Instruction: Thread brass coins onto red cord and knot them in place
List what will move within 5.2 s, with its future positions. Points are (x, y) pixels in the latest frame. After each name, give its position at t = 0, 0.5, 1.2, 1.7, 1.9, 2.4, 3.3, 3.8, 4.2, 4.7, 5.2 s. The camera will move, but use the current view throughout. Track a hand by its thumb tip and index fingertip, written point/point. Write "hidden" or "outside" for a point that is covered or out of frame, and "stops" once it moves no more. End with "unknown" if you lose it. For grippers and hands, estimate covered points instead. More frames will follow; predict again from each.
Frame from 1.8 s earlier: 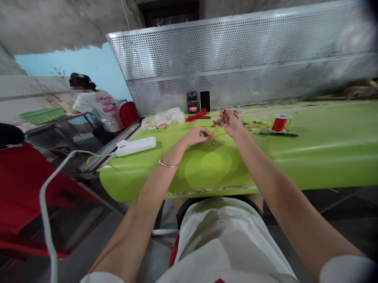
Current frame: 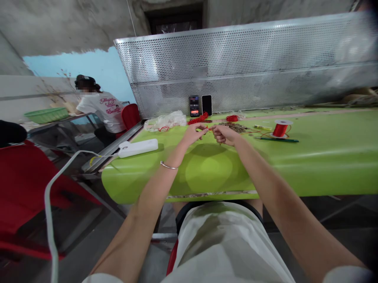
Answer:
left hand: (209, 130)/(207, 131) (208, 129)/(207, 130) (212, 134)/(210, 136) (210, 128)/(209, 132) (209, 128)/(209, 131) (209, 130)/(208, 131) (205, 131)/(206, 131) (204, 130)/(207, 130) (207, 127)/(208, 125) (208, 126)/(208, 130) (194, 117)/(196, 118)
right hand: (211, 131)/(211, 130) (211, 128)/(211, 130) (208, 130)/(211, 133) (208, 125)/(211, 128) (208, 124)/(211, 127) (207, 128)/(206, 131) (206, 126)/(205, 135) (206, 125)/(209, 132) (207, 127)/(208, 131) (208, 122)/(208, 129) (205, 132)/(208, 139)

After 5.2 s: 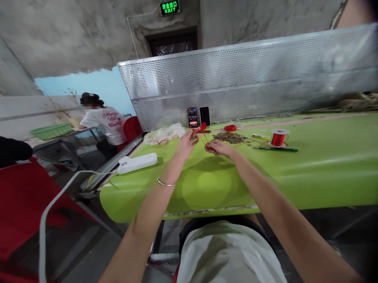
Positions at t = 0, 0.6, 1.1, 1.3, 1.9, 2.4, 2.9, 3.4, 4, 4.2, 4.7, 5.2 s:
red cord with brass coins: (203, 138) (196, 149) (197, 147) (199, 146) (201, 148) (200, 144) (200, 145) (202, 144) stops
left hand: (192, 131)/(195, 132) (169, 130)/(172, 130) (177, 128)/(179, 130) (183, 128)/(183, 130) (188, 129)/(189, 132) (197, 133)/(198, 136) (199, 136)/(200, 138) (203, 139)/(204, 141) (206, 143)/(207, 144) (206, 144)/(207, 145) (206, 142)/(207, 143) (204, 141)/(205, 140)
right hand: (204, 145)/(207, 152) (228, 121)/(220, 130) (214, 136)/(214, 137) (221, 142)/(218, 142) (232, 160)/(229, 163) (216, 154)/(216, 154) (198, 144)/(201, 145) (201, 142)/(205, 143) (204, 140)/(205, 139) (204, 140)/(205, 139) (208, 135)/(212, 136) (218, 111)/(221, 112)

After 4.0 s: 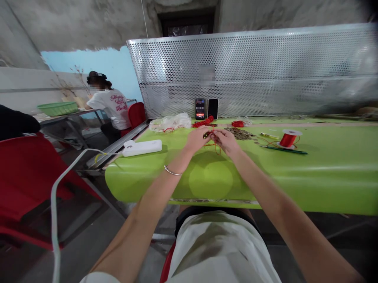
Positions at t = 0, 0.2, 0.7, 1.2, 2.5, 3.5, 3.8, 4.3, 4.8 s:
right hand: (211, 132)/(212, 131) (211, 132)/(212, 131) (216, 127)/(219, 129) (231, 101)/(234, 103) unknown

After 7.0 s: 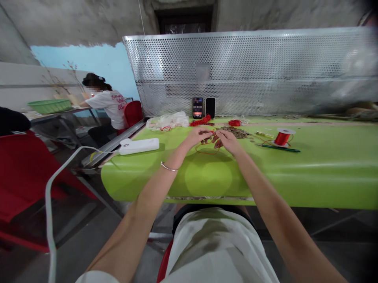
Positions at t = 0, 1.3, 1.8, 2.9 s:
right hand: (213, 130)/(212, 137) (212, 137)/(213, 140) (212, 137)/(211, 139) (211, 140)/(213, 143)

